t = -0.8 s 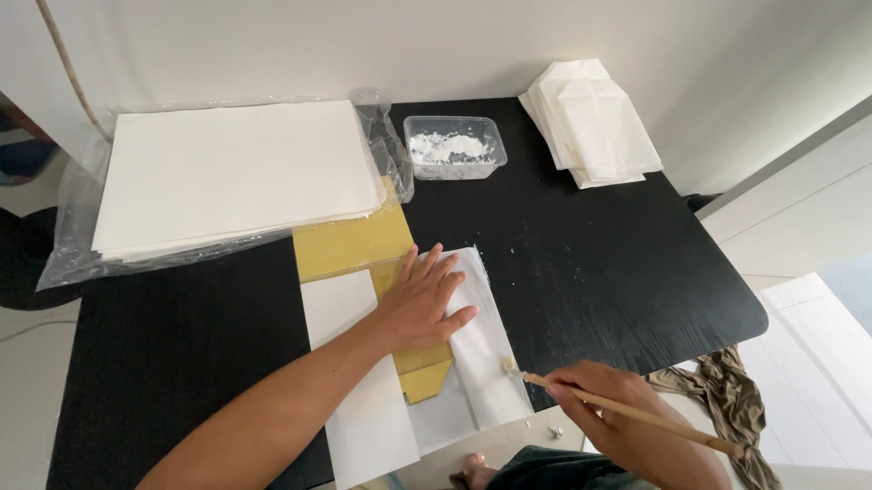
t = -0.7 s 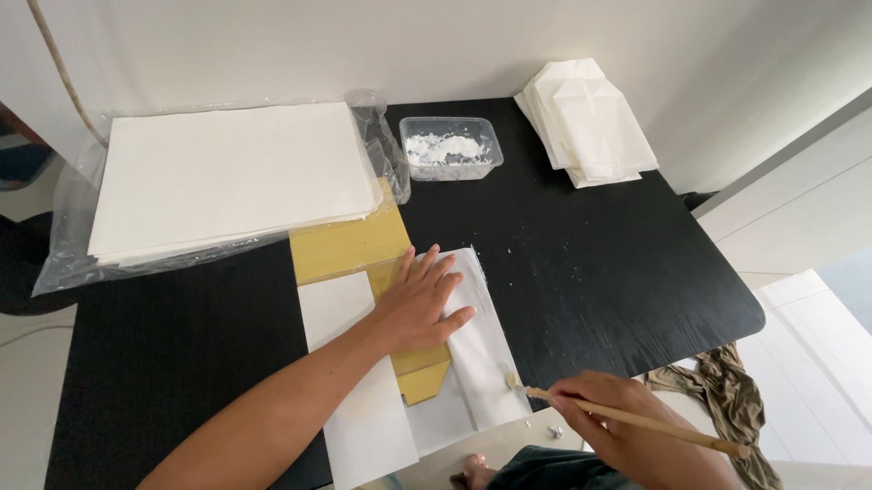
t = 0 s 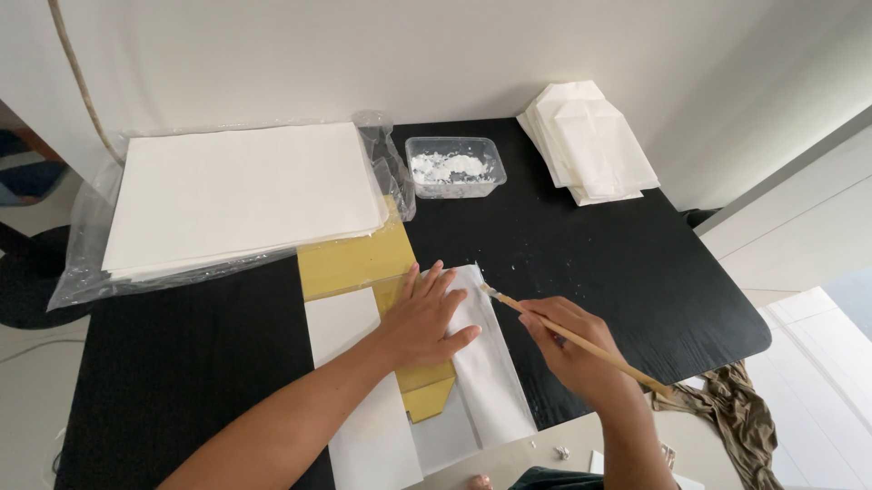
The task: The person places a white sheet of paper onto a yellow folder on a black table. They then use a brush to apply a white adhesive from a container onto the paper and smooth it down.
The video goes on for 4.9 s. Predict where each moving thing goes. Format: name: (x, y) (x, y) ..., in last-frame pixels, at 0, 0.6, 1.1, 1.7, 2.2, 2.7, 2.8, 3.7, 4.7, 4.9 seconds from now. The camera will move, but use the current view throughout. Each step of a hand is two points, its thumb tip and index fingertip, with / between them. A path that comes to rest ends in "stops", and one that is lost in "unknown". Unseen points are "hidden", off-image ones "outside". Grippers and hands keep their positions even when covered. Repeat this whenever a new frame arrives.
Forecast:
long wooden glue brush: (576, 340) (606, 393) (659, 459) (545, 320) (560, 327) (585, 250) (565, 243) (536, 209) (572, 297) (580, 321)
right hand: (525, 323)/(518, 309) (542, 376)/(532, 379) (578, 457)/(570, 457) (503, 307)/(496, 291) (517, 307)/(513, 291) (546, 280)/(550, 300) (532, 272)/(538, 290) (504, 236)/(508, 248) (527, 304)/(527, 308) (530, 327)/(527, 327)

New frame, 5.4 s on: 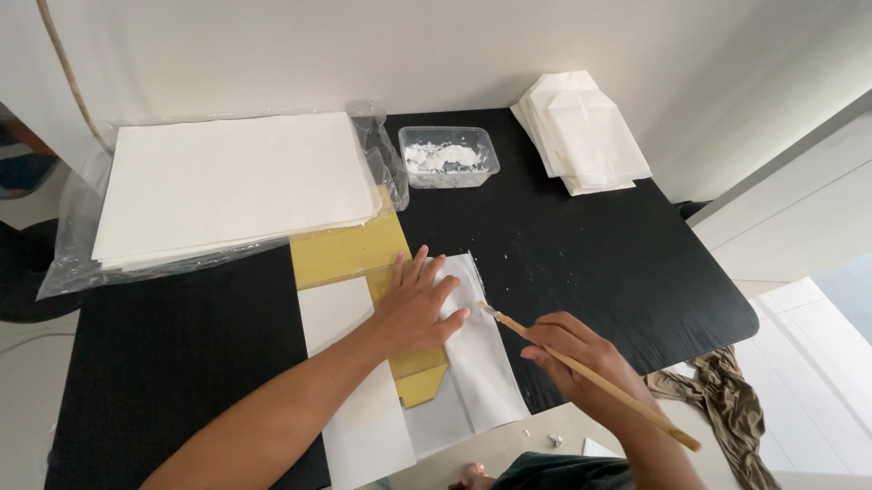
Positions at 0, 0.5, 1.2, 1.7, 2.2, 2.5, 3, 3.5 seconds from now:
long wooden glue brush: (589, 374) (605, 401) (650, 422) (607, 218) (509, 157) (523, 162) stops
left hand: (465, 312)/(458, 287) (465, 312)/(459, 287) (467, 312)/(461, 289) (471, 298)/(452, 261) (471, 287)/(449, 253) (469, 288)/(448, 252) (461, 283)/(444, 252) (454, 273)/(436, 248)
right hand: (528, 353)/(522, 340) (541, 386)/(534, 379) (573, 426)/(567, 426) (533, 209)/(536, 204) (481, 162)/(484, 163) (487, 199)/(512, 183) (446, 271)/(435, 247) (441, 233)/(442, 254)

